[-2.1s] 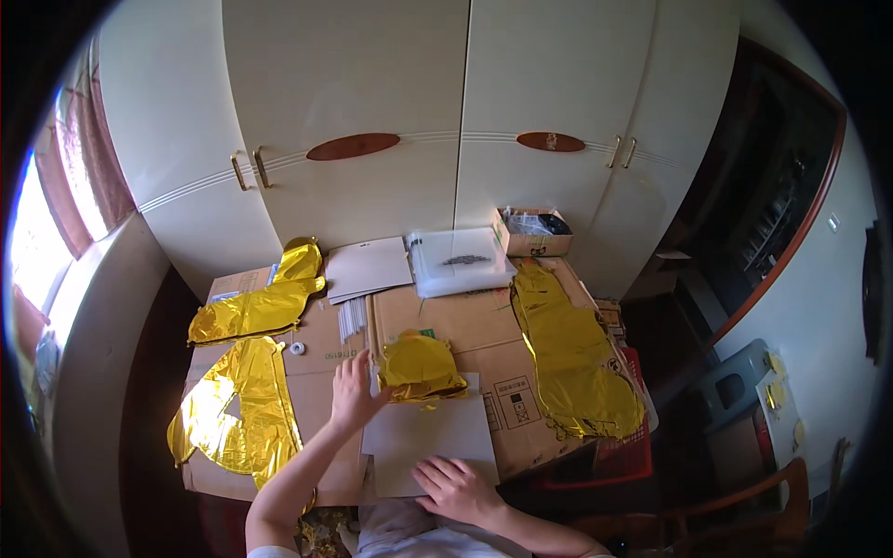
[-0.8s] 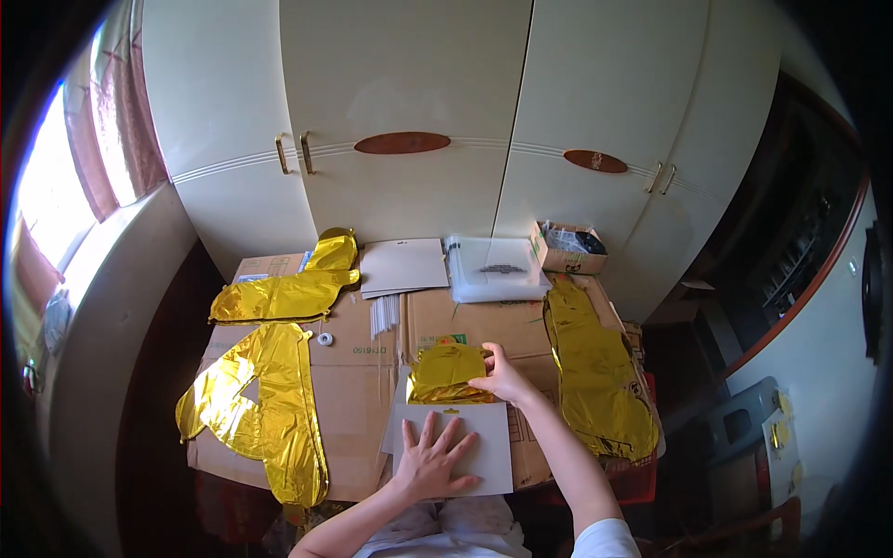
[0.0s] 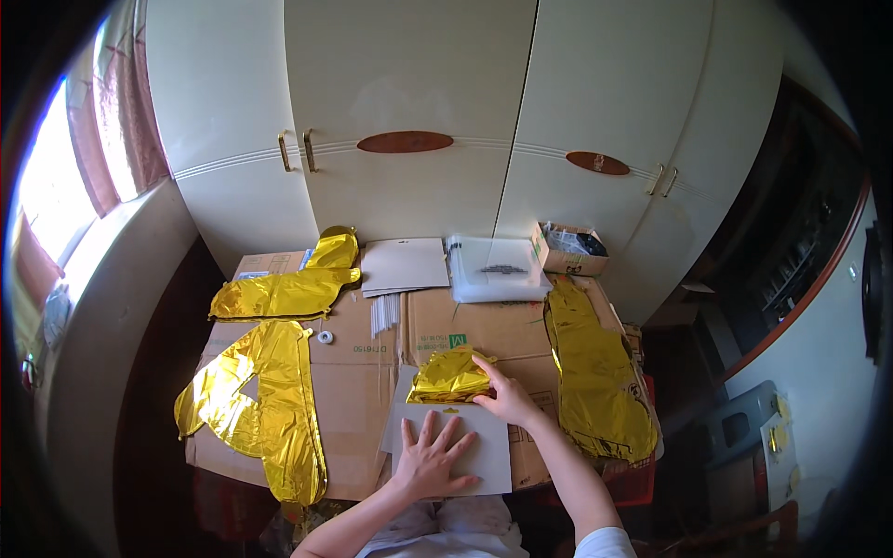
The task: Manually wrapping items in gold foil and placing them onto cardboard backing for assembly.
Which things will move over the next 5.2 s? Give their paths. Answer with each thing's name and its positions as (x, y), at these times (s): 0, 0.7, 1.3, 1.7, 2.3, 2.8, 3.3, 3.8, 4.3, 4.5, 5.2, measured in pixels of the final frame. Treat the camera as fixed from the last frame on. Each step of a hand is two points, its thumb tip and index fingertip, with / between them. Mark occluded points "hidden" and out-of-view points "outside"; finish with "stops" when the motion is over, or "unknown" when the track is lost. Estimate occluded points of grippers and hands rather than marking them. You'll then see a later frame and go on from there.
folded gold foil balloon: (451, 378) (458, 413) (449, 421) (455, 431) (452, 438) (450, 439) (451, 439) (447, 440) (449, 441) (447, 440) (448, 433)
left hand: (475, 478)/(473, 433) (474, 477)/(466, 435) (422, 450)/(419, 443) (446, 437)/(443, 409) (453, 449)/(447, 412) (454, 451)/(448, 415) (449, 437)/(446, 410) (434, 435)/(425, 404) (419, 436)/(422, 406) (417, 438)/(422, 407) (431, 457)/(438, 432)
right hand: (474, 398)/(477, 353) (484, 438)/(459, 432) (477, 449)/(471, 443) (479, 448)/(475, 442) (465, 425)/(465, 399) (461, 430)/(461, 407) (464, 430)/(463, 407) (466, 430)/(465, 407) (474, 432)/(480, 403) (469, 435)/(471, 406) (460, 464)/(451, 443)

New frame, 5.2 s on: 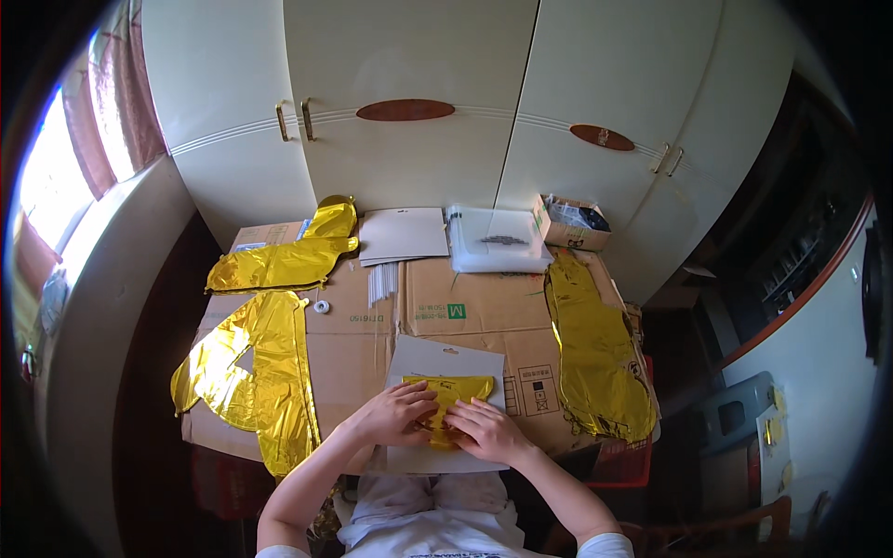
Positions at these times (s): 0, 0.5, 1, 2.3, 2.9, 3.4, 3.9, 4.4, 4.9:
left hand: (427, 431)/(435, 405) (424, 423)/(431, 415) (430, 421)/(429, 405) (429, 395)/(422, 388) (430, 397)/(427, 387) (433, 415)/(434, 397) (432, 434)/(442, 417) (432, 430)/(439, 416) (455, 422)/(446, 385)
right hand: (456, 439)/(448, 417) (461, 433)/(455, 419) (460, 432)/(455, 419) (444, 434)/(435, 419) (436, 441)/(426, 418) (428, 454)/(422, 426) (452, 448)/(459, 432) (449, 416)/(460, 384) (452, 417)/(461, 388)

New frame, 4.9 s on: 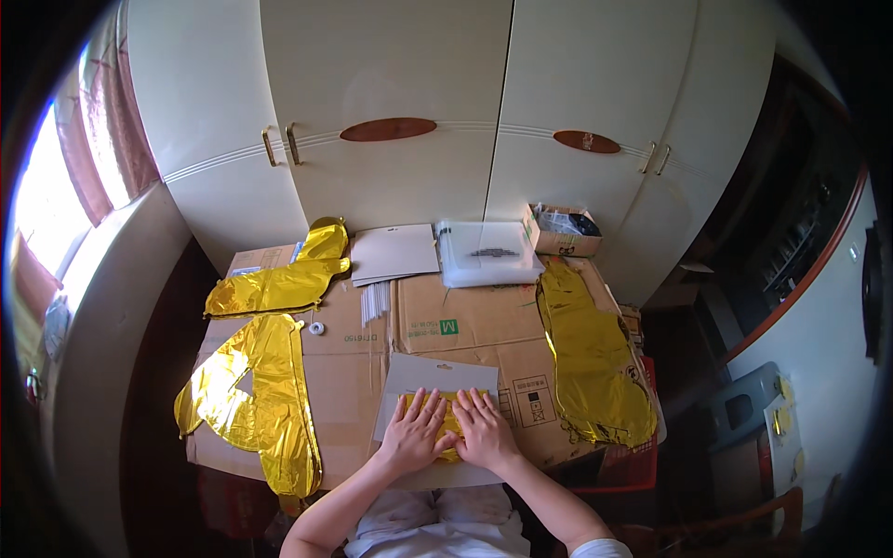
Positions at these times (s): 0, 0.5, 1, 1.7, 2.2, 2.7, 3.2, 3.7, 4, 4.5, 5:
folded gold foil balloon: (446, 424) (447, 425) (443, 427) (436, 423) (438, 428) (438, 428) (441, 428) (442, 427) (443, 431) (449, 461) (443, 438)
plain grey backing card: (444, 446) (444, 446) (444, 446) (442, 450) (308, 433) (313, 425) stops
left hand: (452, 436)/(443, 400) (450, 438)/(442, 400) (438, 441)/(415, 395) (417, 492)/(433, 474) (288, 485)/(291, 471) (405, 440)/(406, 408) (444, 457)/(430, 409) (449, 463)/(433, 410) (446, 468)/(432, 412) (417, 498)/(429, 468) (414, 444)/(421, 438)
right hand: (449, 431)/(457, 402) (453, 431)/(457, 402) (453, 429)/(456, 401) (448, 424)/(447, 394) (448, 432)/(443, 404) (452, 435)/(443, 419) (450, 437)/(443, 418) (449, 426)/(456, 388) (452, 438)/(451, 397) (491, 484)/(462, 462) (477, 441)/(467, 437)

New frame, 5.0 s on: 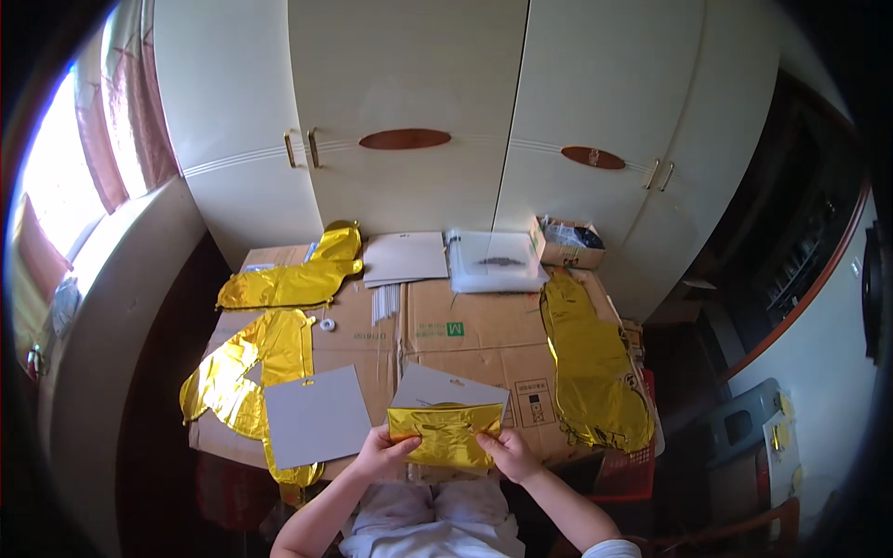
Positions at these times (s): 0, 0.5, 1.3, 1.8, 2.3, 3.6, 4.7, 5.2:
folded gold foil balloon: (445, 434) (447, 436) (435, 409) (430, 439) (432, 442) (415, 439) (404, 503) (420, 511)
clear printed bag with card insert: (446, 413) (446, 413) (446, 413) (446, 413) (446, 413) (446, 413) (434, 419) (431, 422)
left hand: (416, 439)/(423, 434) (415, 430)/(423, 432) (420, 434)/(421, 417) (406, 438)/(420, 429) (389, 419)/(416, 419) (339, 467)/(388, 433) (386, 513)/(391, 495) (406, 518)/(411, 499)
right hand: (477, 438)/(468, 435) (479, 423)/(470, 416) (466, 426)/(466, 406) (522, 406)/(486, 385) (456, 416)/(446, 413) (450, 416)/(445, 410) (449, 460)/(448, 447) (455, 461)/(446, 453)

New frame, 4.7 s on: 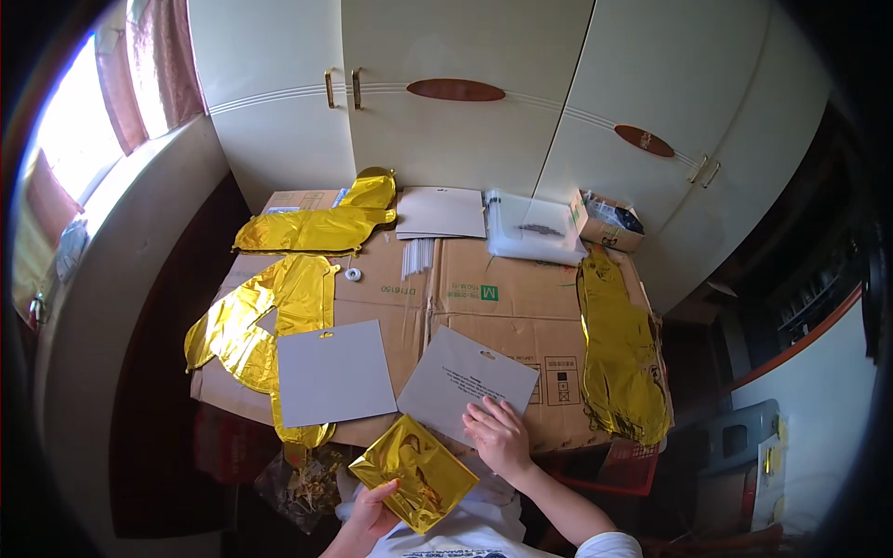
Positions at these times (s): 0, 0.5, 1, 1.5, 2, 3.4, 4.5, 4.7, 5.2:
folded gold foil balloon: (414, 473) (430, 483) (434, 481) (447, 481) (438, 435) (462, 404) (460, 408) (471, 406) (480, 394)
left hand: (396, 482)/(402, 463) (415, 489)/(421, 469) (417, 488)/(425, 466) (427, 483)/(439, 467) (426, 441)/(437, 428) (450, 461)/(464, 447) (442, 412)/(446, 368) (458, 421)/(461, 374) (467, 406)/(464, 361)
right hand: (467, 431)/(468, 417) (473, 433)/(466, 423) (484, 441)/(468, 415) (482, 428)/(482, 429) (477, 443)/(472, 429) (466, 450)/(464, 436) (489, 420)/(501, 387) (499, 410)/(511, 376) (505, 433)/(506, 387)

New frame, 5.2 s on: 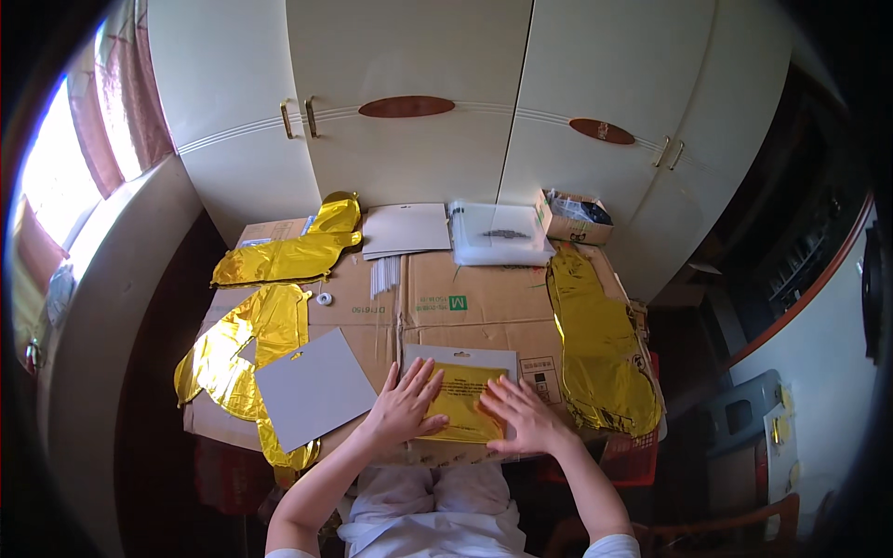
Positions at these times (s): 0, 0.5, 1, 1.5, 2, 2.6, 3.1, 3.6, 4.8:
small white ribbon roll: (324, 299) (324, 299) (377, 366) (454, 448) hidden hidden hidden hidden hidden
left hand: (447, 417)/(440, 373) (327, 328)/(327, 318) (362, 334)/(368, 328) (446, 460)/(456, 441) (453, 456)/(444, 428) (485, 457)/(470, 427) (422, 441)/(409, 414) (473, 452)/(454, 428) (460, 469)/(452, 439)
right hand: (489, 439)/(484, 394) (494, 440)/(486, 415) (490, 443)/(471, 423) (480, 424)/(478, 417) stops

